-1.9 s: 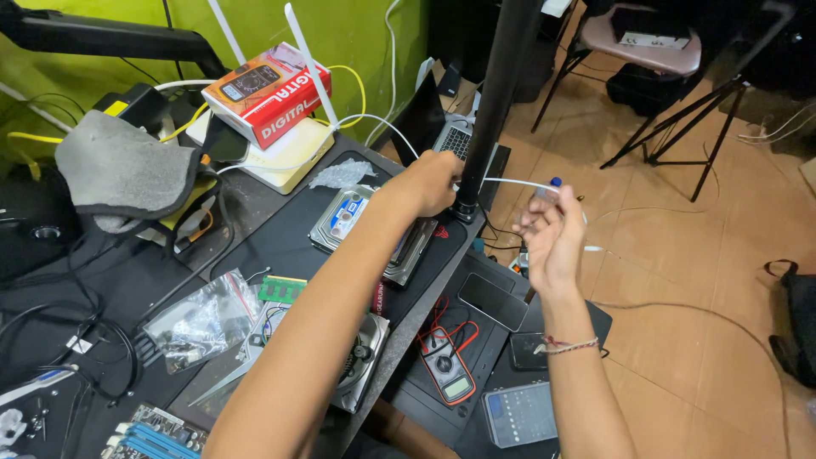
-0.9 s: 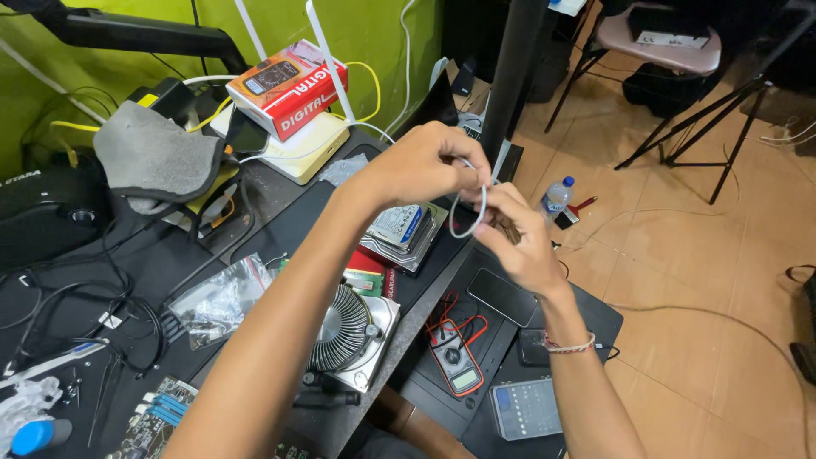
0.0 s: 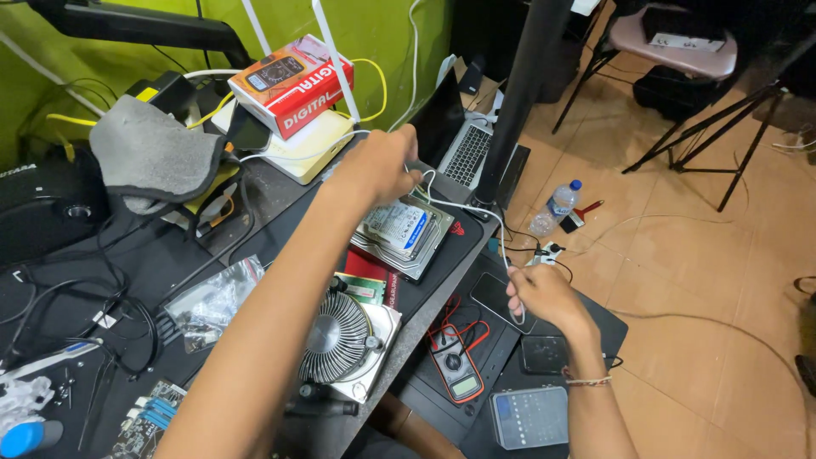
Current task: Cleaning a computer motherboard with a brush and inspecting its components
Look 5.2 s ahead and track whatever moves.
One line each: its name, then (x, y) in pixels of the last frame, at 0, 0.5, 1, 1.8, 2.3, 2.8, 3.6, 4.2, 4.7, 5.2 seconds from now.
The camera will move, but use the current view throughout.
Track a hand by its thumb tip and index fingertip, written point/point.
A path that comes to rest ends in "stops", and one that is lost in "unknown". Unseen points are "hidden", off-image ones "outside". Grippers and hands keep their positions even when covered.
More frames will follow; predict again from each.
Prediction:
white charging cable: (472, 208) (464, 226) (444, 219) (441, 212) (444, 206) (426, 205) (405, 176) (458, 214) stops
stack of hard drives with blue label: (399, 228) (399, 228) (388, 233) (386, 232) (395, 227) (390, 226) (389, 211) stops
green RAM stick: (360, 287) (360, 287) (360, 287) (360, 287) (360, 287) (360, 287) (360, 287) (360, 287) (360, 287) (339, 278)
clear zip bag of screws: (214, 303) (214, 303) (214, 303) (214, 303) (214, 303) (214, 303) (214, 303) (214, 303) (224, 329) (225, 332)
left hand: (420, 181)/(409, 161) (368, 181)/(383, 167) (373, 173)/(380, 174) (391, 157)/(395, 158) (388, 178)/(398, 174) (337, 177)/(336, 157) (320, 182)/(302, 183) (349, 174)/(342, 172) (303, 257)/(265, 274) (292, 266)/(262, 283)
right hand: (510, 275)/(509, 300) (471, 267)/(475, 285) (391, 299)/(429, 227) (390, 298)/(434, 221) (401, 283)/(441, 218) (401, 284)/(439, 221) (392, 271)/(442, 211) (391, 272)/(439, 213) (331, 444)/(378, 315) (336, 397)/(372, 321)

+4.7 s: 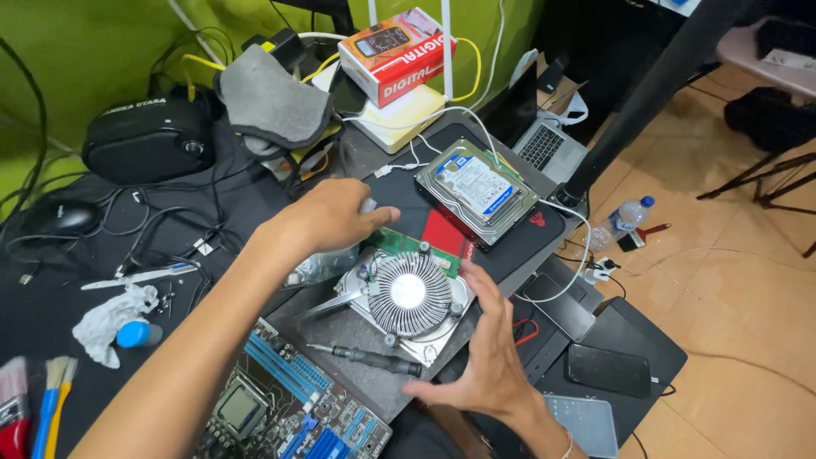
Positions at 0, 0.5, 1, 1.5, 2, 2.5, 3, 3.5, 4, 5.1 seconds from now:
round finned CPU heatsink: (409, 292) (408, 288) (425, 258) (433, 239) stops
green RAM stick: (413, 249) (415, 245) (428, 214) (422, 191) stops
silver hard drive: (431, 334) (430, 333) (440, 303) (444, 285) stops
clear zip bag of screws: (324, 265) (320, 270) (335, 255) (317, 262) (326, 242) (335, 221) (338, 206) (352, 189) stops
small piece of bubble wrap: (367, 205) (359, 214) (357, 203) (354, 191) hidden hidden hidden hidden hidden (366, 153)
black precision screwdriver: (367, 358) (367, 358) (367, 358) (367, 358) (363, 356) (362, 328) (350, 318) (338, 314) (327, 312) (324, 298)
left hand: (396, 215)/(358, 225) (383, 222)/(350, 234) (391, 191)/(355, 215) (378, 192)/(346, 214) (317, 260)/(302, 231) (314, 215)/(322, 196) (327, 257)/(322, 223) (343, 170)/(327, 172) (346, 216)/(325, 186) (388, 156)/(372, 159)
right hand: (404, 391)/(469, 278) (406, 351)/(456, 285) (416, 315)/(468, 263) (417, 299)/(472, 252) (365, 381)/(369, 348) (375, 346)/(371, 328) (371, 333)/(370, 317) (370, 329)/(369, 312) (368, 327)/(367, 312) (378, 325)/(373, 309)

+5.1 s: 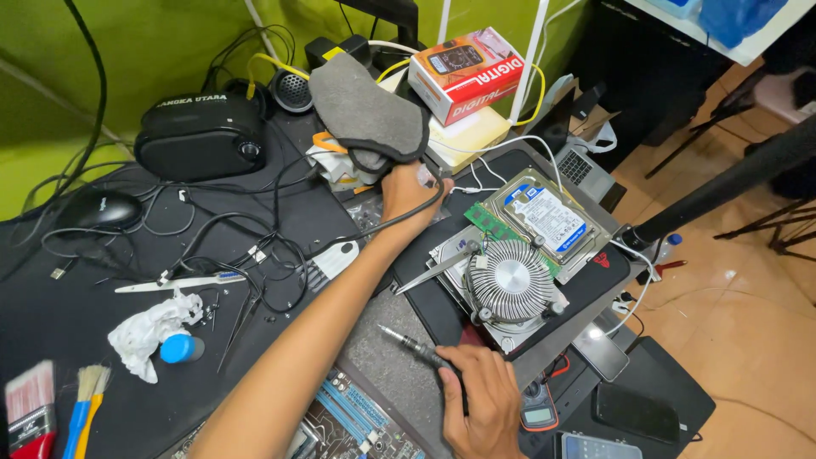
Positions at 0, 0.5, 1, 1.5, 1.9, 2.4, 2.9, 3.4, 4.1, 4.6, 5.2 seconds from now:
small piece of bubble wrap: (425, 175) (427, 175) (405, 231) (382, 301) (381, 296) (340, 304) (343, 326) (354, 338) (374, 352) (356, 314) (396, 277)
black precision screwdriver: (423, 352) (424, 351) (442, 335) (437, 329) (428, 319) stops
tiny black component: hidden hidden hidden hidden hidden hidden (391, 349) (407, 343) (407, 354) (427, 354) (440, 359)
left hand: (449, 180)/(429, 181) (445, 180)/(432, 176) (409, 229)/(421, 213) (388, 307)/(381, 285) (380, 301)/(382, 295) (366, 300)/(367, 317) (391, 358)/(386, 339) (354, 363)/(382, 307) (377, 322)/(396, 309) (374, 325)/(361, 307) (370, 293)/(399, 260)
right hand: (448, 371)/(440, 351) (452, 369)/(443, 349) (470, 373)/(448, 358) (452, 387)/(435, 365) (454, 395)/(432, 377) (452, 395)/(433, 380) (392, 364)/(389, 331) (415, 350)/(412, 337) (419, 362)/(411, 343) (435, 362)/(428, 343) (438, 368)/(440, 347)

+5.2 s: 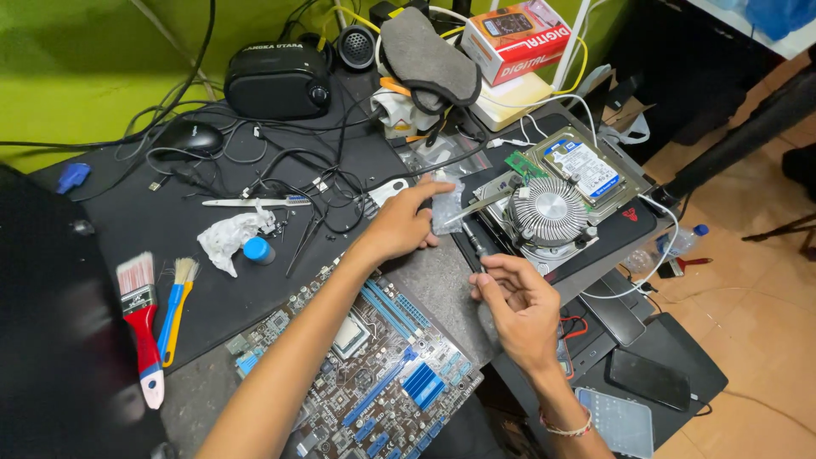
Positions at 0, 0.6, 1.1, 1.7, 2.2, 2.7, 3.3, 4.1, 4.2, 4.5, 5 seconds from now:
motherboard with blue slots: (365, 366) (365, 366) (365, 366) (365, 366) (365, 366) (367, 363) (377, 361) (382, 345) (382, 344) (352, 368) (351, 438)
tiny black component: (483, 269) (403, 258) (369, 275) (377, 254) hidden hidden hidden hidden hidden hidden hidden
left hand: (424, 213)/(450, 189) (383, 272)/(397, 246) (357, 290)/(361, 271) (339, 269)/(344, 257) (327, 268)/(328, 249) (339, 264)/(340, 258) (364, 249)/(361, 251) (332, 363)/(283, 348) (330, 364)/(284, 349) (275, 396)/(242, 368) outside/(228, 430)
right hand: (481, 277)/(484, 259) (415, 254)/(409, 249) (380, 274)/(373, 261) (386, 261)/(380, 248) (382, 240)/(386, 244) (395, 295)/(402, 295) (417, 321)/(430, 310) (438, 309)/(449, 317) (439, 308)/(448, 316) (412, 337)/(422, 339) (422, 437)/(426, 417)

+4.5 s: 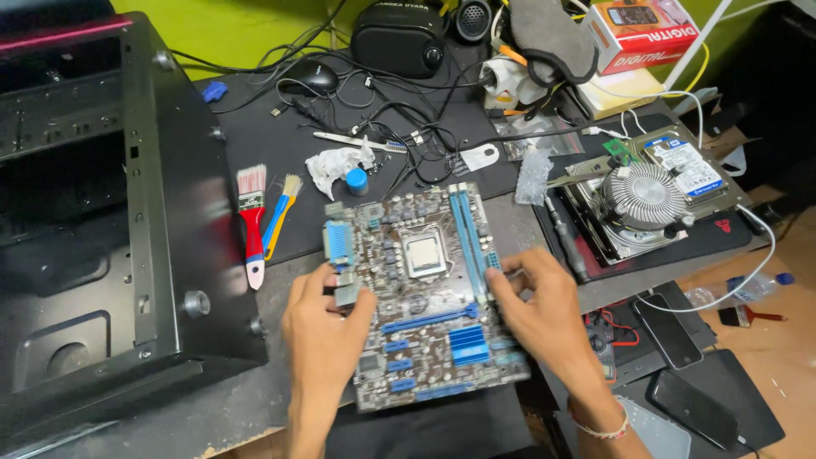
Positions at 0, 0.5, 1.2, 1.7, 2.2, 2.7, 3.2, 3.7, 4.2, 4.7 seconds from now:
motherboard with blue slots: (426, 293) (413, 353) (435, 251) (461, 243) (460, 244) (457, 252) (457, 255) (459, 260) stops
left hand: (362, 294)/(336, 268) (342, 343)/(316, 315) (376, 227)/(369, 237) (410, 233)/(378, 216) (414, 240)/(381, 218) (412, 243)/(378, 225) (410, 247)/(380, 230) (411, 255)/(375, 230) (410, 271)/(373, 250) (360, 189)/(356, 160)
right hand: (491, 274)/(498, 279) (485, 359)/(490, 347) (552, 243)/(532, 227) (525, 258)/(527, 229) (520, 258)/(524, 230) (496, 337)/(509, 299) (514, 353)/(507, 340) (537, 284)/(526, 285) (530, 265)/(523, 266) (415, 178)/(411, 173)

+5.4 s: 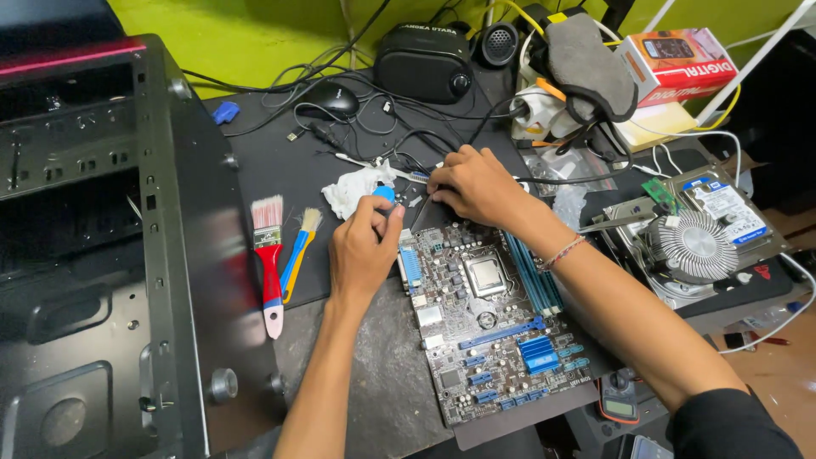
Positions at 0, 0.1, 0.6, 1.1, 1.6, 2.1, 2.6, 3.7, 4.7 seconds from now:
red-handled paintbrush: (269, 260) (269, 260) (269, 260) (269, 260) (269, 260) (269, 260) (269, 260) (275, 259) (484, 331)
left hand: (399, 212)/(388, 213) (407, 215)/(395, 216) (414, 241)/(410, 229) (414, 241)/(409, 231) (414, 241)/(411, 232) (407, 217)/(408, 212) (400, 212)/(401, 212) (320, 310)/(296, 269) (508, 412)/(487, 386)
right hand: (434, 196)/(437, 192) (438, 189)/(440, 187) (445, 221)/(450, 209) (461, 177)/(469, 174) (489, 212)/(493, 214) (473, 198)/(467, 190) (468, 194)/(470, 198) (418, 271)/(412, 266) (499, 345)/(482, 329)

